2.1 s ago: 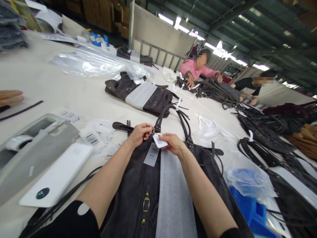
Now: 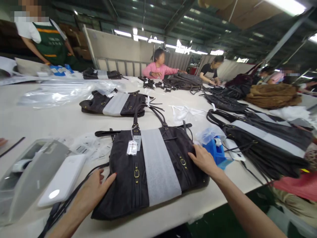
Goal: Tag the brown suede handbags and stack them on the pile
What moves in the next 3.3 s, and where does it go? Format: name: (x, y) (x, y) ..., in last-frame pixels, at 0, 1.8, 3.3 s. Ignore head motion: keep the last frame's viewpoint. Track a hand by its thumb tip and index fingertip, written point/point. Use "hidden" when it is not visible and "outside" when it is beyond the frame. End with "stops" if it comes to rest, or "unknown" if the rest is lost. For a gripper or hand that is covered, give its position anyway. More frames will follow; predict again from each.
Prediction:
dark brown suede handbag with paper band: (155, 168) (144, 171) (135, 98)
white hang tag: (132, 148) (128, 152) (106, 65)
grey barcode tag: (137, 142) (135, 148) (116, 68)
right hand: (190, 152)/(191, 146) (196, 173)/(194, 175) (186, 104)/(185, 97)

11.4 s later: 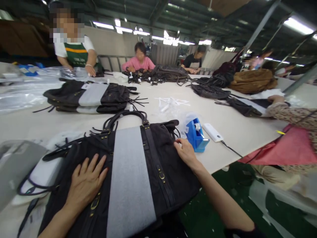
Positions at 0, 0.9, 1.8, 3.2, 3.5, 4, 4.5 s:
dark brown suede handbag with paper band: (128, 175) (125, 189) (121, 172) (124, 174) stops
left hand: (103, 172)/(106, 159) (103, 150)/(109, 142) (80, 141)/(80, 145) (53, 146)/(48, 145) (48, 145)/(47, 144) (46, 149)/(52, 143) (42, 149)/(45, 147)
right hand: (176, 142)/(174, 142) (110, 140)/(110, 133) stops

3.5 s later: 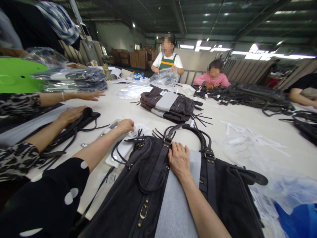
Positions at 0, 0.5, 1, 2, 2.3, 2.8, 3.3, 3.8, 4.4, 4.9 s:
grey barcode tag: hidden hidden (133, 131) (170, 155) (165, 176) (163, 178) (163, 178) (163, 176) (163, 174) hidden
left hand: (133, 130)/(133, 128) (131, 131)/(134, 129) (130, 131)/(131, 130) (167, 148)/(168, 149) (166, 167)/(163, 170) (162, 141)/(166, 140) (163, 141)/(168, 137) (162, 140)/(165, 140) (161, 140)/(164, 141) (160, 140)/(163, 141)
right hand: (171, 150)/(172, 142) (171, 150)/(172, 142) (171, 150)/(172, 142) (177, 140)/(173, 137) (176, 140)/(173, 143) (172, 151)/(171, 155) (170, 154)/(170, 158) (165, 146)/(165, 148) (163, 163)/(163, 158) (173, 151)/(171, 150)

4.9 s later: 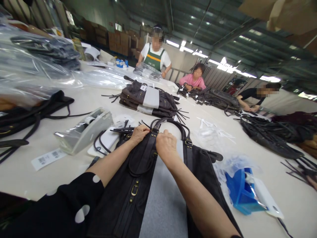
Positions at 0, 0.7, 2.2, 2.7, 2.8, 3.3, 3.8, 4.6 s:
left hand: (148, 131)/(150, 132) (149, 131)/(149, 132) (148, 130)/(147, 131) (152, 131)/(149, 135) (154, 134)/(151, 137) (155, 134)/(153, 135) (155, 134)/(157, 135) (154, 136)/(155, 139)
right hand: (162, 138)/(160, 138) (146, 157)/(146, 157) (157, 144)/(154, 143) (160, 140)/(157, 140) (160, 140)/(157, 139) (161, 137)/(159, 137) (159, 135)/(160, 135) (158, 136)/(158, 137)

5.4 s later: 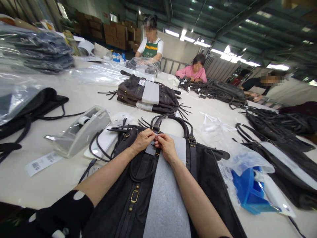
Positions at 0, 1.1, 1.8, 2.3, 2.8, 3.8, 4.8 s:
grey barcode tag: (151, 148) (151, 148) (151, 149) (151, 149) (152, 144) (141, 158) (147, 157)
left hand: (154, 136)/(156, 139) (154, 137)/(157, 139) (153, 136)/(155, 139) (154, 136)/(155, 139) (152, 135)/(154, 134) (149, 140)/(156, 137) (152, 146)/(162, 141)
right hand: (157, 137)/(158, 137) (158, 136)/(158, 138) (158, 137)/(157, 139) (157, 137)/(157, 138) (154, 141)/(160, 135) (148, 151)/(151, 147) (229, 175)/(228, 173)

